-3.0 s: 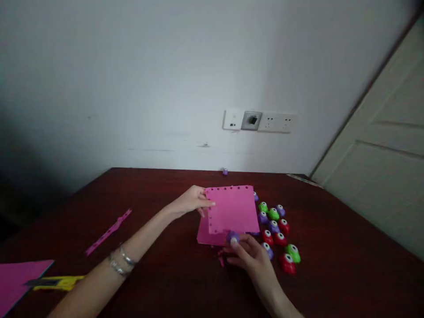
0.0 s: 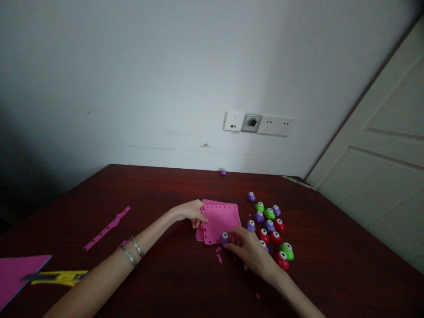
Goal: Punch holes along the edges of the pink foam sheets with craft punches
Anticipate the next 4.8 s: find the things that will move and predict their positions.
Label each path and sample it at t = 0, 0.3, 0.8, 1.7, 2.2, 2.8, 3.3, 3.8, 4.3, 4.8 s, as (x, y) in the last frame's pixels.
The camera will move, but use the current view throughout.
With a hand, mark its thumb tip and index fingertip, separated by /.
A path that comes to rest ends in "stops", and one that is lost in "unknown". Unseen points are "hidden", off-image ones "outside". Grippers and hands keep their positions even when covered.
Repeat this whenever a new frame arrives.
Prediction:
left hand: (210, 223)/(205, 223) (208, 214)/(208, 199) (212, 238)/(218, 215) (211, 238)/(219, 215) (215, 241)/(220, 214) (213, 243)/(220, 217) (219, 212)/(218, 212) (231, 231)/(219, 235) (230, 238)/(222, 237) (227, 241)/(222, 234)

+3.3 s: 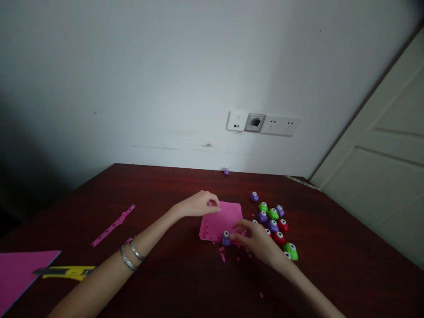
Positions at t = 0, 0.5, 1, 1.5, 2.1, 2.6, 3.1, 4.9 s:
purple craft punch: (226, 238) (226, 239) (227, 239) (226, 241) (226, 240) (226, 239) (239, 257) (266, 266)
left hand: (222, 211)/(221, 211) (235, 230)/(222, 234) (233, 237)/(225, 236) (230, 240)/(225, 233) (219, 217)/(227, 214) (215, 237)/(229, 217) (214, 238)/(228, 218) (220, 173)/(218, 171)
right hand: (231, 235)/(231, 230) (223, 234)/(226, 233) (222, 236)/(229, 240) (228, 238)/(224, 239) (226, 236)/(234, 235) (225, 241)/(233, 247) (241, 260)/(242, 265) unknown

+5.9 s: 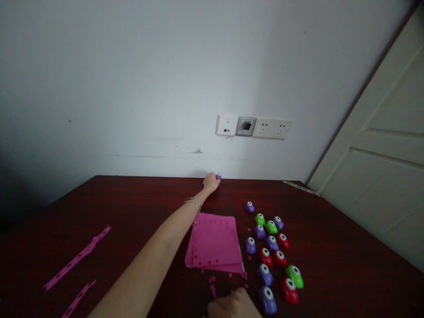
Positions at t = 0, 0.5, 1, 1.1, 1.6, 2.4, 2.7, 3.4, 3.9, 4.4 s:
pink foam sheet with punched holes: (216, 242) (216, 242) (216, 242) (216, 242) (216, 242) (216, 242) (213, 247) (211, 227) (214, 234) (215, 236)
purple craft punch: (218, 177) (202, 193) (210, 230) (214, 237) (229, 268) (221, 276) (221, 276) (224, 278) (226, 276) (227, 275)
left hand: (220, 180)/(218, 180) (205, 194)/(205, 189) (213, 229)/(214, 223) (217, 235)/(216, 228) (232, 262)/(229, 256) (196, 223)/(201, 223) (202, 224)/(205, 217) (198, 212)/(200, 210) (201, 216)/(204, 212) (202, 218)/(204, 213)
right hand: (199, 315)/outside (210, 315)/outside (222, 256)/(221, 268) (225, 251)/(222, 259) (233, 247)/(228, 259) (223, 258)/(219, 262) (222, 258)/(219, 264) (223, 265)/(220, 262) (226, 264)/(221, 258) (228, 262)/(224, 257)

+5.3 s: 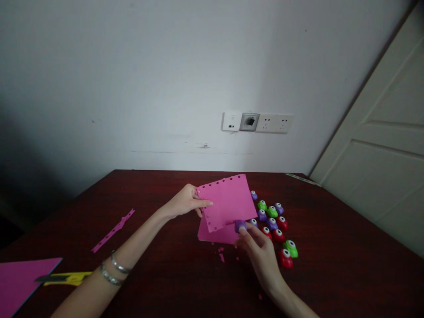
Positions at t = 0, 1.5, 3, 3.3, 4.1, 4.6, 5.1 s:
pink foam sheet with punched holes: (227, 201) (224, 213) (221, 213) (216, 203) (215, 216) stops
purple craft punch: (240, 226) (237, 233) (234, 235) (232, 238) (229, 242) (236, 235) (292, 233)
left hand: (213, 205)/(212, 207) (213, 214)/(212, 214) (212, 212)/(211, 213) (209, 204)/(208, 205) (208, 213)/(201, 217) (206, 217)/(206, 208) (208, 217)/(201, 196)
right hand: (239, 229)/(236, 228) (240, 231)/(240, 244) (236, 232)/(238, 244) (233, 235)/(230, 238) (233, 240)/(226, 232) (238, 236)/(236, 224) (291, 227)/(293, 233)

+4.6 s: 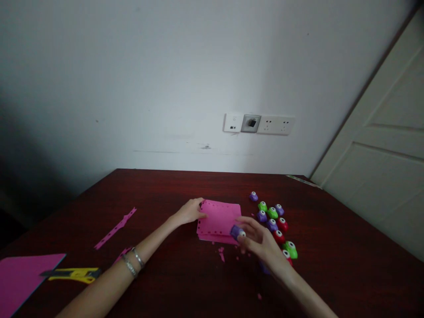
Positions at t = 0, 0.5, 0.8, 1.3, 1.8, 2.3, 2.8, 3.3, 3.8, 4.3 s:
pink foam sheet with punched holes: (219, 217) (217, 217) (217, 217) (218, 218) (212, 199) (214, 200) (225, 195) (227, 196) (226, 196) (222, 211)
purple craft punch: (237, 233) (292, 233) (291, 237) stops
left hand: (207, 217)/(207, 208) (209, 217)/(201, 196) (207, 213)/(203, 198) (203, 208)/(205, 198) (201, 190)/(203, 175) (196, 187)/(202, 172) (204, 199)/(208, 197) (203, 197)/(204, 199) (204, 196)/(204, 198) (217, 198)/(217, 201)
right hand: (238, 235)/(237, 224) (291, 228)/(292, 234) (290, 232)/(290, 237) (292, 223)/(291, 224) (253, 207)/(252, 191) (230, 195)/(229, 193) (241, 189)/(240, 189) (243, 190)/(245, 192) (241, 189)/(242, 186) (222, 199)/(220, 196)

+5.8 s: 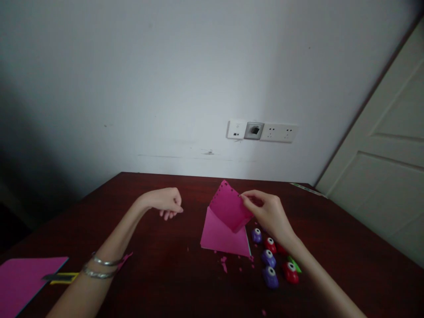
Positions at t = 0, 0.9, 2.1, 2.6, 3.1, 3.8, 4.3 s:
pink foam sheet with punched holes: (230, 206) (231, 199) (230, 206) (225, 209) (228, 207) (224, 232) (224, 225)
left hand: (181, 216)/(173, 220) (219, 204)/(222, 196) (213, 198)/(212, 201) (208, 195)/(207, 200) (208, 202)/(208, 208) (206, 225)/(203, 230) (260, 288)/(261, 230)
right hand: (244, 198)/(239, 200) (231, 215)/(224, 207) (249, 198)/(247, 188) (246, 201)/(244, 203) (247, 200)/(247, 201) (253, 218)/(252, 208) (280, 289)/(299, 249)

